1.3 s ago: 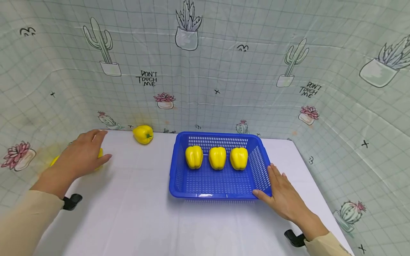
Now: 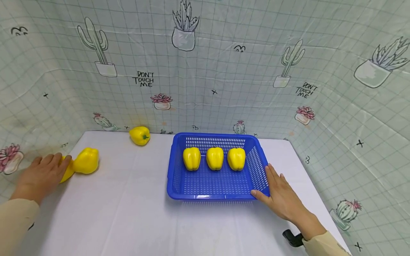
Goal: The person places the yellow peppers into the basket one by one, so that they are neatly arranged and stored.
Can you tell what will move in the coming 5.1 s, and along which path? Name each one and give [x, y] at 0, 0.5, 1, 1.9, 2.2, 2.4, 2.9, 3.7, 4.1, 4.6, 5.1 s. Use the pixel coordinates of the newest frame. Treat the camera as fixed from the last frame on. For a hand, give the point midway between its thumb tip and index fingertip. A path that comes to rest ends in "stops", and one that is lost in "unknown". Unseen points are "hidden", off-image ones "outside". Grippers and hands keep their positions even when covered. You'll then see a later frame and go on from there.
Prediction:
yellow bell pepper: [66, 171] [76, 170] [105, 166] [128, 174] [130, 177] [132, 178] [135, 172] [157, 152] [176, 146] [207, 149] [221, 155]
yellow bell pepper: [86, 161] [93, 160] [124, 153] [135, 152] stops
left hand: [63, 169] [76, 165] [104, 162] [130, 174] [132, 176] [135, 175] [138, 170] [158, 150] [177, 145] [206, 149] [219, 155]

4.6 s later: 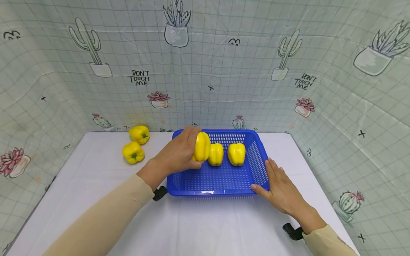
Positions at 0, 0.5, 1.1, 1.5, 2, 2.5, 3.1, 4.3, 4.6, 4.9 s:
yellow bell pepper: [201, 146] [216, 152] [228, 158] [236, 162] [241, 166] [243, 169] [244, 171] [249, 174] stops
left hand: [203, 146] [217, 151] [230, 158] [237, 162] [241, 165] [244, 166] [244, 169] [254, 172] stops

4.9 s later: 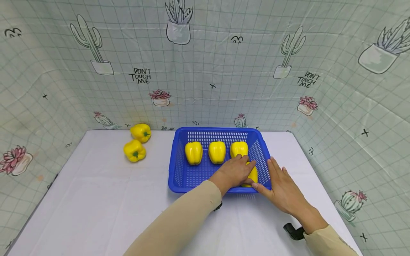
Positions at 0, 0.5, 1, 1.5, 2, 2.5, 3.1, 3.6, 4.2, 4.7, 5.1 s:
yellow bell pepper: [135, 151] [135, 151] [135, 151] [135, 151] [135, 151] [135, 151] [137, 152] [138, 153] [141, 157] [140, 161] [143, 163]
left hand: [256, 171] [256, 169] [253, 167] [242, 165] [202, 145] [141, 143] [138, 148] [138, 151] [144, 154] [144, 160] [145, 160]

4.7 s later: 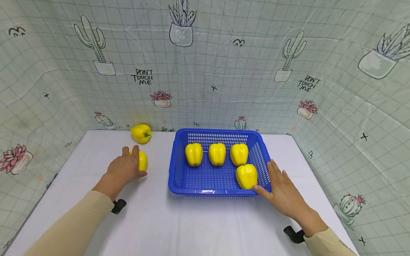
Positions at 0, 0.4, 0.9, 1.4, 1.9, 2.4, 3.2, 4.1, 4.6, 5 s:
yellow bell pepper: [141, 161] [143, 163] [144, 165] [147, 151] [153, 148] [175, 146] [207, 152] [223, 167] [224, 172] [224, 176]
left hand: [144, 160] [145, 161] [145, 165] [147, 152] [155, 148] [177, 147] [210, 152] [225, 165] [227, 170] [228, 174]

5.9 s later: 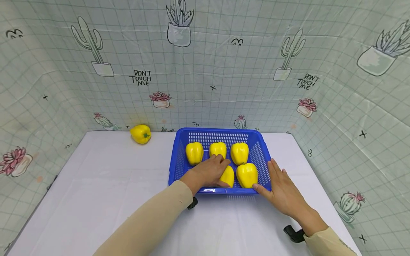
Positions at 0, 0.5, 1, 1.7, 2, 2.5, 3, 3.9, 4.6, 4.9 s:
yellow bell pepper: [141, 134] [141, 134] [141, 134] [141, 134] [141, 134] hidden hidden [144, 146] [145, 157] [145, 160]
left hand: [231, 173] [229, 168] [204, 150] [158, 134] [154, 138] [152, 135] [147, 134] [147, 144] [151, 159] [150, 162]

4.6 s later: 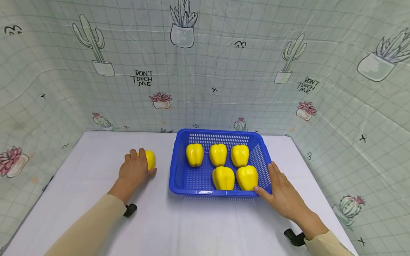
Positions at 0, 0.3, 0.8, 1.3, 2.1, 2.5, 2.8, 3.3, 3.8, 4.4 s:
yellow bell pepper: [149, 160] [148, 163] [153, 165] [153, 167] [159, 147] [172, 145] [187, 151] [199, 166] [201, 174] [201, 178]
left hand: [150, 160] [150, 163] [153, 163] [153, 163] [159, 146] [173, 144] [187, 150] [199, 163] [200, 169] [203, 171]

